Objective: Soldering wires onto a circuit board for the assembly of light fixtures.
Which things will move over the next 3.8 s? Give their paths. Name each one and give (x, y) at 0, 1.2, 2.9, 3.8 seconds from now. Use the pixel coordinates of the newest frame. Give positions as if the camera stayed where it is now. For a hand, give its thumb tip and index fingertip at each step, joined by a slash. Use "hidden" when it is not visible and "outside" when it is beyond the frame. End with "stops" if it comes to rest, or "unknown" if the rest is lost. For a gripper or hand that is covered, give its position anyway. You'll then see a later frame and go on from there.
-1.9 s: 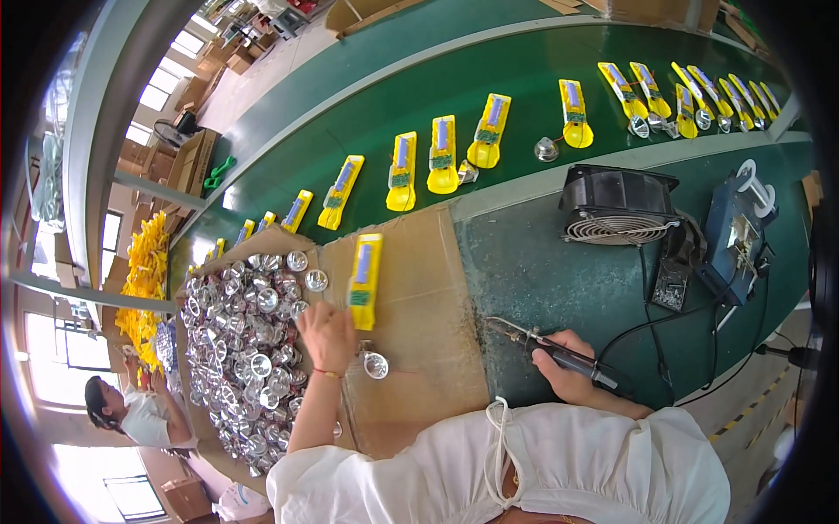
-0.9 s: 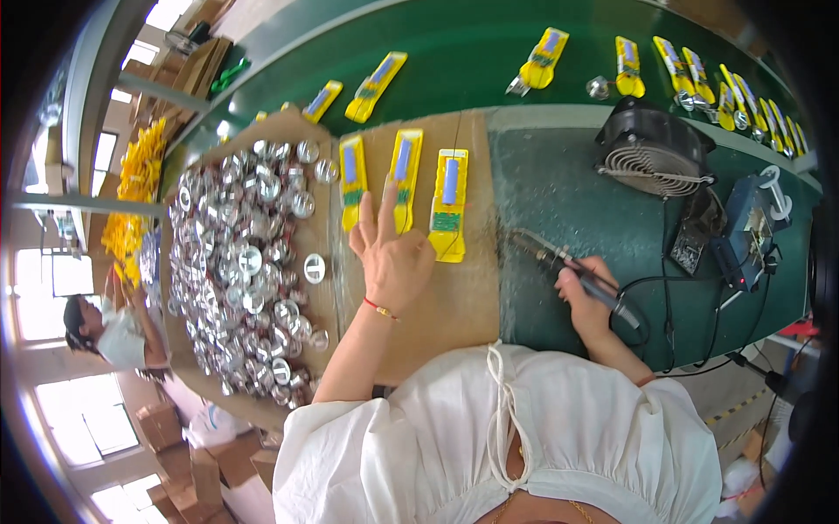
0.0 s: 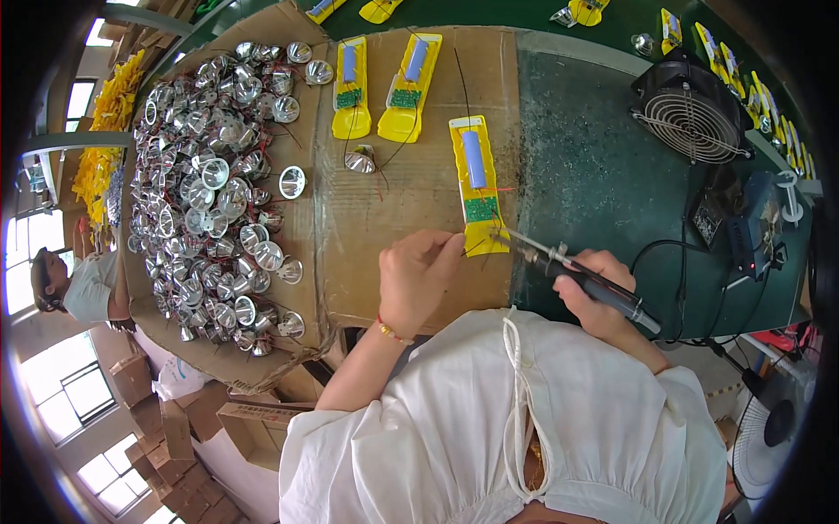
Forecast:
soldering iron with solder feed tube: (587, 279) (593, 269) (600, 263) (649, 231)
yellow lamp housing with battery and circuit board: (478, 185) (478, 185) (478, 185) (520, 110)
silver reflector cup with wires: hidden hidden (463, 274) (500, 197)
left hand: (458, 241)/(456, 246) (473, 245)/(472, 239) (464, 228)/(457, 232) (488, 151)/(483, 155)
right hand: (563, 274)/(573, 262) (571, 262)/(579, 250) (584, 257)/(592, 244) (642, 220)/(647, 214)

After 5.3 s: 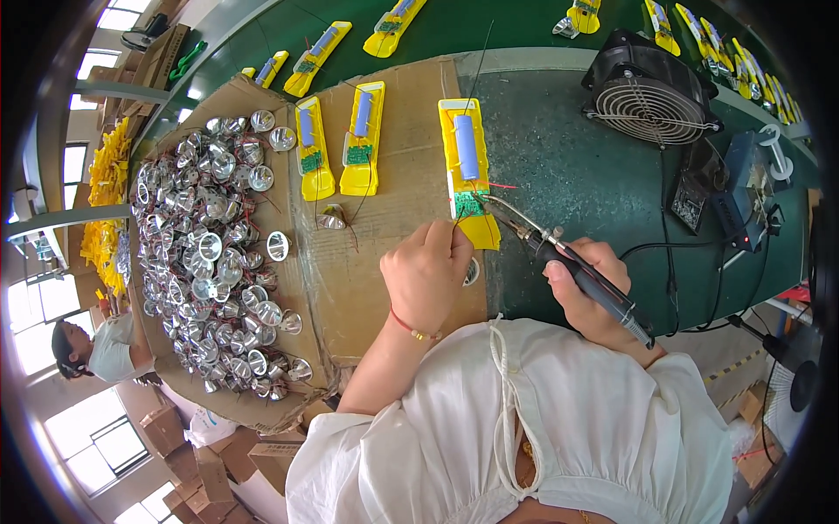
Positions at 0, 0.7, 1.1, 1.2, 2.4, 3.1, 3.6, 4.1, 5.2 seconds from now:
soldering iron with solder feed tube: (579, 271) (581, 275) (582, 284) (584, 283) (615, 276) (593, 283) (621, 286) (691, 296) (594, 253)
yellow lamp housing with battery and circuit board: (468, 173) (468, 173) (468, 173) (468, 173) (468, 173) (468, 173) (468, 173) (527, 29) (517, 28)
yellow lamp housing with battery and circuit board: (395, 24) (395, 24) (395, 24) (395, 24) (395, 24) (395, 24) (395, 24) (395, 24) (424, 221)
silver reflector cup with wires: (469, 271) (473, 272) (472, 272) (471, 271) (484, 261) (498, 273) (503, 274) (544, 91) (480, 58)
left hand: (452, 230)/(450, 237) (452, 230)/(450, 237) (452, 227)/(449, 237) (450, 227)/(448, 237) (455, 218)/(451, 226) (468, 226)/(462, 239) (465, 223)/(461, 238) (497, 50)/(485, 53) (437, 237)/(416, 201)
right hand: (551, 266)/(563, 251) (551, 268)/(564, 250) (551, 275)/(568, 259) (553, 274)/(569, 258) (591, 267)/(604, 255) (565, 277)/(578, 256) (596, 273)/(611, 262) (683, 281)/(695, 277) (581, 250)/(588, 242)

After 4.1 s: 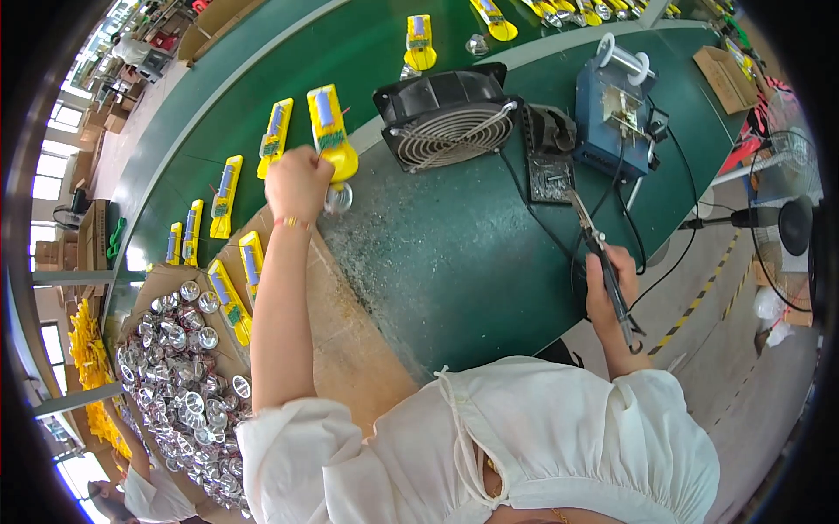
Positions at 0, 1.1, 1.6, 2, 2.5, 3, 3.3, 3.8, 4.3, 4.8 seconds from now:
soldering iron with solder feed tube: (603, 262) (472, 287) (461, 333) (446, 337) (439, 347) (431, 346) (428, 342) (432, 342) (437, 343) (440, 345)
yellow lamp housing with battery and circuit board: (330, 131) (281, 176) stops
yellow lamp housing with battery and circuit board: (274, 138) (332, 322) (341, 325) stops
silver reflector cup with wires: (338, 198) (267, 220) stops
silver reflector cup with wires: (270, 347) (270, 347) (268, 349) (272, 349) (314, 386) hidden hidden hidden (330, 386) hidden
left hand: (324, 157)/(319, 164) (345, 334)/(315, 315) (286, 353)/(281, 353) (293, 338)/(285, 335) (313, 364)/(311, 364) (349, 361)/(348, 365) (350, 360)/(349, 361) (350, 361)/(347, 363) (355, 361)/(349, 362) (358, 359)/(354, 360)
right hand: (589, 254)/(598, 243) (458, 291)/(465, 279) (443, 338)/(449, 323) (429, 344)/(435, 331) (422, 355)/(425, 337) (410, 351)/(415, 339) (407, 344)/(410, 334) (411, 347)/(416, 333) stops

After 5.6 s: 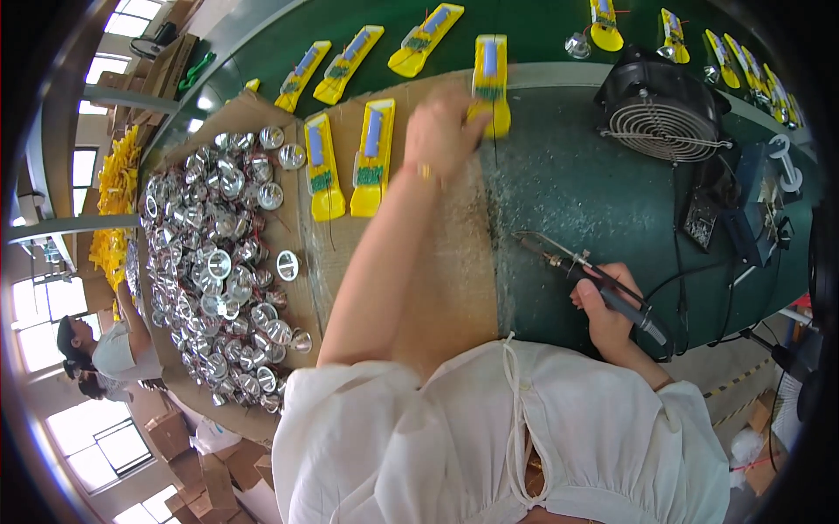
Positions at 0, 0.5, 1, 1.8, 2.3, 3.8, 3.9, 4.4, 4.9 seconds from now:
soldering iron with solder feed tube: (600, 284) (612, 274) (600, 295) (579, 303) (545, 310) (555, 314) (553, 314) (565, 309) (591, 293)
yellow lamp housing with battery and circuit board: (372, 159) (433, 217) (445, 247) stops
yellow lamp housing with battery and circuit board: (489, 86) (580, 26) stops
silver reflector cup with wires: (287, 266) (287, 266) (298, 246) hidden hidden hidden hidden hidden (421, 334)
left hand: (482, 118)/(470, 105) (447, 214)/(431, 168) (301, 225)/(296, 230) (333, 229)/(329, 234) (432, 284)/(428, 286) (438, 294)/(433, 292) (438, 292)/(433, 290) (436, 285)/(432, 284) (429, 295)/(423, 289)
right hand: (581, 279)/(588, 272) (595, 265)/(597, 256) (578, 285)/(583, 274) (558, 298)/(564, 285) (517, 309)/(528, 295) (529, 309)/(536, 297) (526, 307)/(532, 295) (541, 301)/(546, 289) (572, 285)/(577, 274)

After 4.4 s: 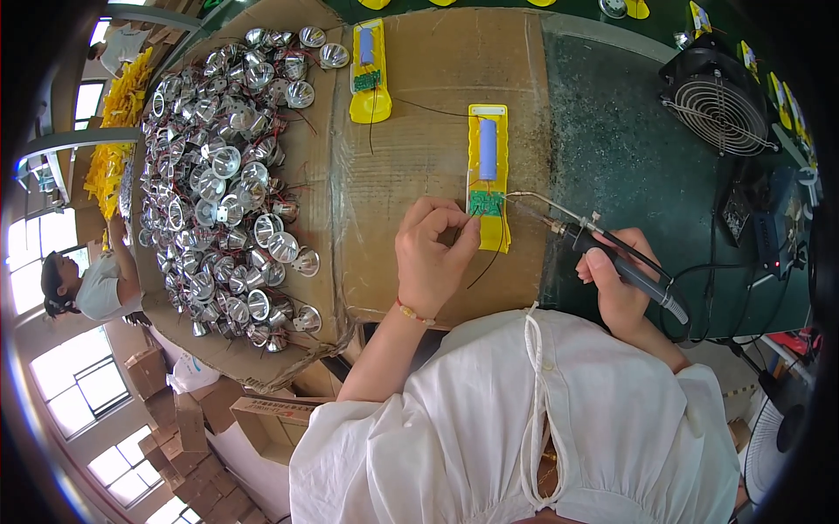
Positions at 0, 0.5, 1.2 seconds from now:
soldering iron with solder feed tube: (613, 263) (638, 252) (628, 247)
yellow lamp housing with battery and circuit board: (488, 178) (487, 177) outside
left hand: (470, 220)/(465, 218) (462, 229)/(455, 223) outside
right hand: (590, 250)/(595, 239) (620, 240)/(623, 230) (606, 238)/(618, 229)

